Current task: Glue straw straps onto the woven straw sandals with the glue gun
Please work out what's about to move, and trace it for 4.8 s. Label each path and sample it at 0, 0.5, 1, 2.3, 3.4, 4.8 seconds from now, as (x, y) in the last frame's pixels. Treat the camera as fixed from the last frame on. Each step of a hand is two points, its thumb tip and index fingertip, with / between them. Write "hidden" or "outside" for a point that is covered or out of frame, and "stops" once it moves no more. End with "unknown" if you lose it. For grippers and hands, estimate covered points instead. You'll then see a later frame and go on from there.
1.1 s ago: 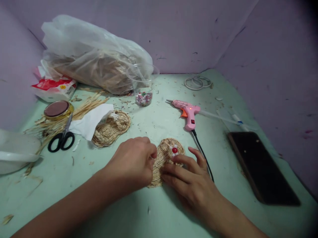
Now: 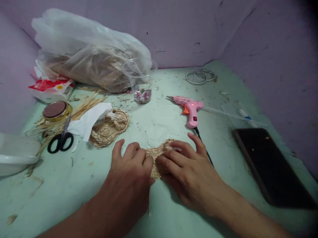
woven straw sandal with red bead: (158, 161) (157, 160) (156, 160) (161, 158) (162, 163) (148, 165)
left hand: (151, 173)/(150, 169) (150, 172)/(150, 170) (150, 173)/(149, 170) (158, 171)/(159, 159) (158, 171)/(155, 163) (146, 159)/(147, 152)

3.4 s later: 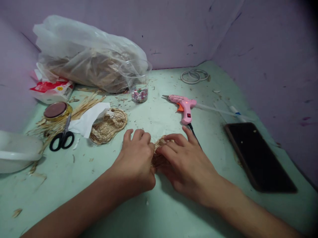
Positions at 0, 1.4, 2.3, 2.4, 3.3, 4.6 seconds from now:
woven straw sandal with red bead: (157, 155) (145, 157) (149, 158) (150, 159) (150, 159) (158, 145)
left hand: (155, 164)/(152, 156) (144, 153)/(144, 147) (135, 128)/(137, 127) (125, 126)/(130, 126) (128, 147)/(131, 151) (155, 166)/(153, 171)
right hand: (163, 164)/(158, 156) (161, 163)/(153, 159) (159, 167)/(156, 152) (153, 175)/(155, 147) (191, 148)/(190, 147) (152, 172)/(162, 146)

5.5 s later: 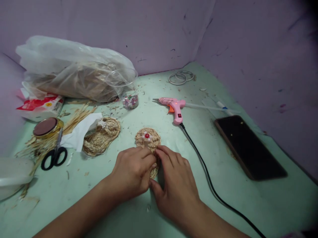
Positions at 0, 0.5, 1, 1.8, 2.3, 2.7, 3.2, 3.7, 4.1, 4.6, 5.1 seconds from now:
woven straw sandal with red bead: (149, 149) (144, 158) (143, 159) (144, 159) (143, 159) (142, 160) (142, 161) (143, 161) (138, 170) (141, 168) (149, 160)
left hand: (152, 165)/(154, 168) (126, 172)/(135, 165) (135, 167)/(141, 167) (132, 167)/(136, 164) (134, 164)/(135, 170) (135, 167)/(135, 173) (135, 168)/(136, 174) (131, 174)/(136, 175) (120, 173)/(123, 162) (123, 148)/(122, 151) (134, 149)/(131, 141)
right hand: (155, 176)/(155, 151) (161, 172)/(156, 163) (157, 170)/(155, 168) (164, 169)/(161, 169) (161, 169)/(160, 172) (162, 170)/(161, 173) (162, 170)/(161, 174) (163, 170)/(161, 172) (163, 171)/(167, 173) (152, 142)/(156, 135) (157, 138)/(157, 133)

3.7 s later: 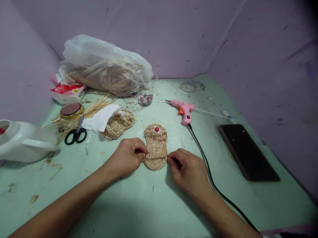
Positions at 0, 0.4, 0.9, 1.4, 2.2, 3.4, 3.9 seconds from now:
pink hot glue gun: (184, 108) (184, 108) (184, 108) (184, 108) (184, 108) (184, 108) (178, 113)
woven straw sandal with red bead: (156, 147) (160, 145) (160, 146) (165, 145) (165, 145) (154, 145) (150, 141)
left hand: (143, 157)/(148, 159) (143, 147)/(145, 140) (145, 129)/(142, 134) (152, 134)/(147, 130) (151, 134)/(148, 129) (155, 139)/(152, 142) (152, 136)/(147, 140)
right hand: (170, 159)/(168, 161) (174, 154)/(178, 156) (170, 128)/(170, 126) (172, 128)/(170, 126) (167, 135)/(165, 126) (198, 113)/(200, 116) (185, 116)/(183, 118)

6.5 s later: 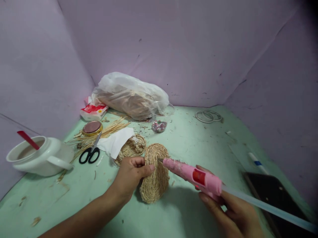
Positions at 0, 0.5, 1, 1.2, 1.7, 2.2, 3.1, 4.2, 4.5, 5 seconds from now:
pink hot glue gun: (198, 177) (196, 176) (208, 171) (208, 147) (195, 141) stops
woven straw sandal with red bead: (155, 173) (155, 174) (155, 175) (155, 175) (165, 180) (163, 183) (161, 183) (173, 186) (162, 185) (162, 183)
left hand: (159, 167)/(152, 172) (159, 168)/(154, 173) (158, 168)/(153, 172) (157, 169)/(151, 172) (163, 194)/(167, 190) (144, 165)/(145, 166) (144, 169)/(147, 170) (168, 185)/(173, 189) (143, 161)/(153, 156) (140, 169)/(145, 160)
right hand: (200, 197)/(193, 183) (199, 194)/(192, 173) (205, 189)/(200, 180) (210, 160)/(202, 157) (208, 160)/(205, 152) (189, 195)/(185, 195) (178, 187)/(176, 190) (186, 186)/(182, 188) (187, 186)/(184, 172) (178, 190)/(176, 177)

